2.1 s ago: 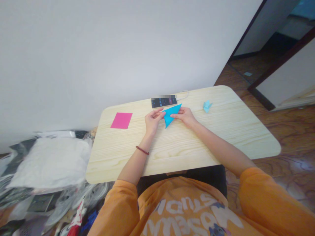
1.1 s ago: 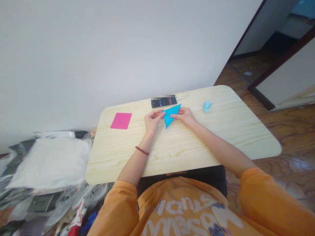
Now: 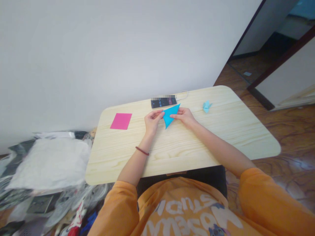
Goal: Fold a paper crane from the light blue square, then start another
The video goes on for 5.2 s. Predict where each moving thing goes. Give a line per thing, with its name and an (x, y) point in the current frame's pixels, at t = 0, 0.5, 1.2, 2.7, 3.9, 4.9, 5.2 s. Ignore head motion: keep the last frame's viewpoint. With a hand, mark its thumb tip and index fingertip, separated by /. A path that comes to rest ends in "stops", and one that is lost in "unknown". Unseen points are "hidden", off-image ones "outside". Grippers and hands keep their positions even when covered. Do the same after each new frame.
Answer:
bright blue origami paper: (169, 115) (166, 114) (169, 115) (169, 114) (166, 109) (158, 106) (156, 107)
left hand: (164, 113)/(162, 111) (161, 111)/(158, 109) (164, 113)/(160, 109) (163, 112)/(157, 108) (159, 110)/(154, 111) (152, 109)/(148, 111) (150, 109)/(145, 112)
right hand: (170, 116)/(170, 112) (170, 113)/(170, 110) (169, 114)/(169, 112) (174, 105)/(174, 111) (166, 113)/(168, 120) (163, 116)/(165, 124) (164, 115)/(167, 123)

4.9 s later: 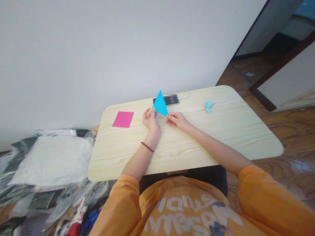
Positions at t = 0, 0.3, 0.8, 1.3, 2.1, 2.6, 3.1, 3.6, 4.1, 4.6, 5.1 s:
bright blue origami paper: (160, 105) (158, 105) (170, 109) (165, 114) (165, 114) (168, 118) (171, 114) (170, 113) (170, 114) (166, 115) (163, 117)
left hand: (154, 107)/(150, 109) (152, 107)/(147, 110) (167, 111)/(161, 107) (166, 110)/(159, 109) (164, 109)/(160, 106) (166, 114)/(165, 114) (157, 116)/(157, 115) (162, 113)/(160, 105) (164, 116)/(162, 108) (163, 111)/(162, 110) (163, 115)/(159, 107)
right hand: (165, 115)/(167, 122) (166, 114)/(169, 122) (175, 108)/(177, 110) (170, 114)/(172, 115) (172, 109)/(174, 109) (173, 111)/(173, 110) (179, 105)/(180, 106) (177, 107)/(179, 108) (175, 110)/(178, 110) (172, 112)/(174, 113) (174, 118)/(165, 110)

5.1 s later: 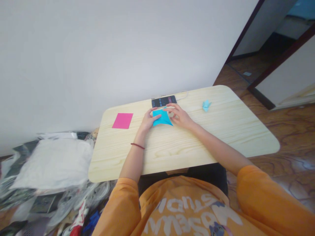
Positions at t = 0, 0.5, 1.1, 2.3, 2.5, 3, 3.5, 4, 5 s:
left hand: (162, 115)/(157, 108) (164, 118)/(155, 104) (165, 118)/(160, 103) (166, 114)/(167, 109) (167, 114)/(162, 103) (166, 113)/(163, 109) (165, 112)/(163, 111) stops
right hand: (173, 118)/(164, 111) (173, 119)/(167, 119) (171, 119)/(166, 119) (169, 115)/(175, 116) (169, 117)/(175, 117) (169, 117)/(174, 116) stops

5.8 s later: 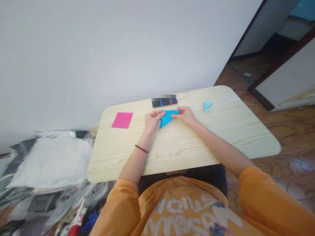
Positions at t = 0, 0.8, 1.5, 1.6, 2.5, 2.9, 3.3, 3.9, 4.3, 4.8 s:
bright blue origami paper: (167, 117) (166, 112) (166, 113) (167, 113) (170, 114) (169, 114) (169, 114) (167, 110) stops
left hand: (166, 113)/(162, 112) (161, 109)/(158, 109) (160, 109)/(158, 110) (162, 110)/(160, 110) (166, 111)/(163, 111) (164, 110)/(161, 111) (164, 110)/(161, 111) (161, 108)/(159, 110) stops
right hand: (170, 116)/(175, 114) (168, 115)/(172, 107) (169, 113)/(169, 110) (169, 114)/(169, 110) (176, 105)/(180, 109) (180, 102)/(181, 105) (175, 103)/(175, 113) (169, 108)/(171, 116) (168, 109)/(170, 118) (167, 111)/(169, 120)

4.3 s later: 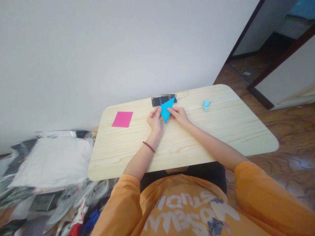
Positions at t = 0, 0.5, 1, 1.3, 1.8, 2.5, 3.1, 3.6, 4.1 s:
bright blue origami paper: (166, 109) (166, 107) (165, 104) (163, 103) (159, 103) (172, 105) (165, 109) (156, 107) (168, 115)
left hand: (161, 108)/(158, 108) (161, 106)/(158, 107) (158, 105)/(157, 105) (156, 104)/(156, 105) (153, 105)/(153, 104) (166, 105)/(163, 106) (165, 105)/(158, 104) (154, 103)/(152, 105) (165, 108)/(161, 104)
right hand: (167, 108)/(170, 116) (166, 110)/(169, 118) (165, 110)/(170, 119) (164, 112)/(167, 117) (163, 115)/(167, 119) (175, 103)/(177, 108) (170, 111)/(172, 113) (171, 109)/(172, 111) (173, 107)/(174, 107)

